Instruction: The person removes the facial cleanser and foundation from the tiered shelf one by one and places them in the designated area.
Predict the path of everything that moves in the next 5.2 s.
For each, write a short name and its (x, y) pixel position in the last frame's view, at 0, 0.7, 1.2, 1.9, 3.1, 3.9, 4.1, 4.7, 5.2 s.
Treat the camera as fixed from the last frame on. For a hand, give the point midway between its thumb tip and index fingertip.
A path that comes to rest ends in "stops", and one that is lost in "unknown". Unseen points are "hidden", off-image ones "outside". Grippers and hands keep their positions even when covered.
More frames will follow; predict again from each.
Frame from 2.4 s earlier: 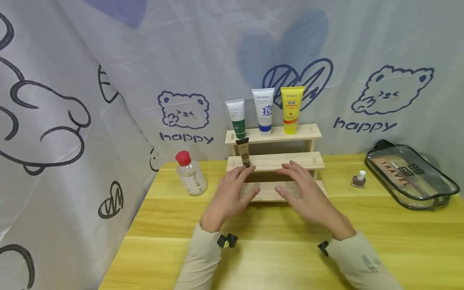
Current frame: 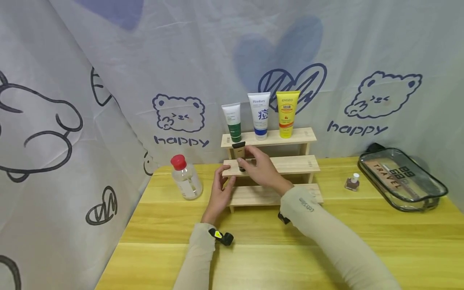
small beige foundation tube with black cap: (240, 156) (250, 166) (267, 168) (298, 175) (338, 184) (335, 194) stops
right hand: (237, 155) (246, 162) (261, 162) (291, 169) (328, 175) (328, 182) stops

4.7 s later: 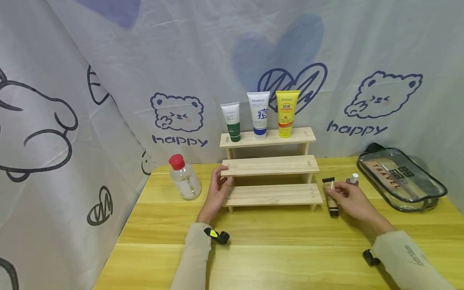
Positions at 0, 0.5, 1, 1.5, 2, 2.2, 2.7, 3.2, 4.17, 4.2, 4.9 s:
right hand: (323, 185) (326, 184) (328, 186) (329, 186) (334, 176) (333, 173) (324, 161) (315, 142) (290, 119) (289, 119) (282, 115)

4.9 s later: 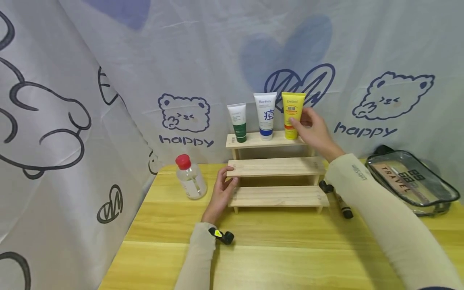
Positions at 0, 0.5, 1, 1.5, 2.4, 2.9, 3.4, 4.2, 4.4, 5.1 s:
yellow facial cleanser tube: (292, 115) (299, 117) (307, 126) (313, 143) (322, 175) (331, 192) (337, 207) (340, 229) (340, 233) (339, 244)
right hand: (288, 116) (293, 118) (300, 126) (306, 142) (315, 171) (325, 186) (330, 199) (332, 218) (332, 223) (330, 230)

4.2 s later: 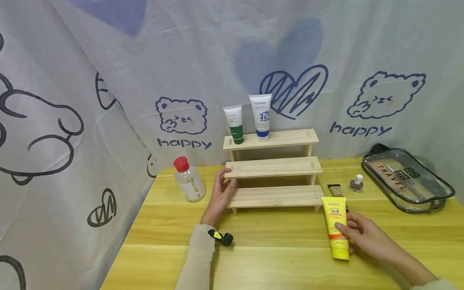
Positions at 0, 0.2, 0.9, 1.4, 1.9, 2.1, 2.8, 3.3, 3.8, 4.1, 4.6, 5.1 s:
yellow facial cleanser tube: (337, 227) (337, 231) (336, 242) stops
right hand: (329, 217) (329, 222) (328, 229) (330, 226) (334, 221) (330, 217) (307, 200) (293, 186) (281, 172) (274, 159) (274, 128) (264, 117)

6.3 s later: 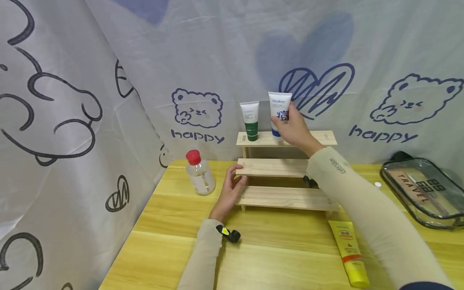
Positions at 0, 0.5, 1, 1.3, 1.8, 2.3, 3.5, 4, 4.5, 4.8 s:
white and blue facial cleanser tube: (279, 116) (279, 116) (285, 117) (288, 124) (298, 137) (308, 152) (330, 178) (345, 190) (362, 203) (366, 209)
right hand: (271, 113) (271, 112) (276, 111) (278, 117) (286, 130) (295, 143) (315, 166) (328, 176) (344, 189) (348, 192)

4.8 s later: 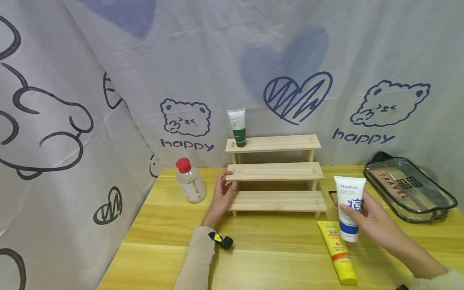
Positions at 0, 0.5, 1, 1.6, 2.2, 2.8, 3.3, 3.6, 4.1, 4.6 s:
white and blue facial cleanser tube: (349, 208) (355, 222) (360, 235) (364, 249) (364, 250) (359, 255) stops
right hand: (333, 193) (340, 202) (343, 215) (344, 226) (347, 225) (350, 229) (349, 230) (352, 222) (337, 198) (327, 200)

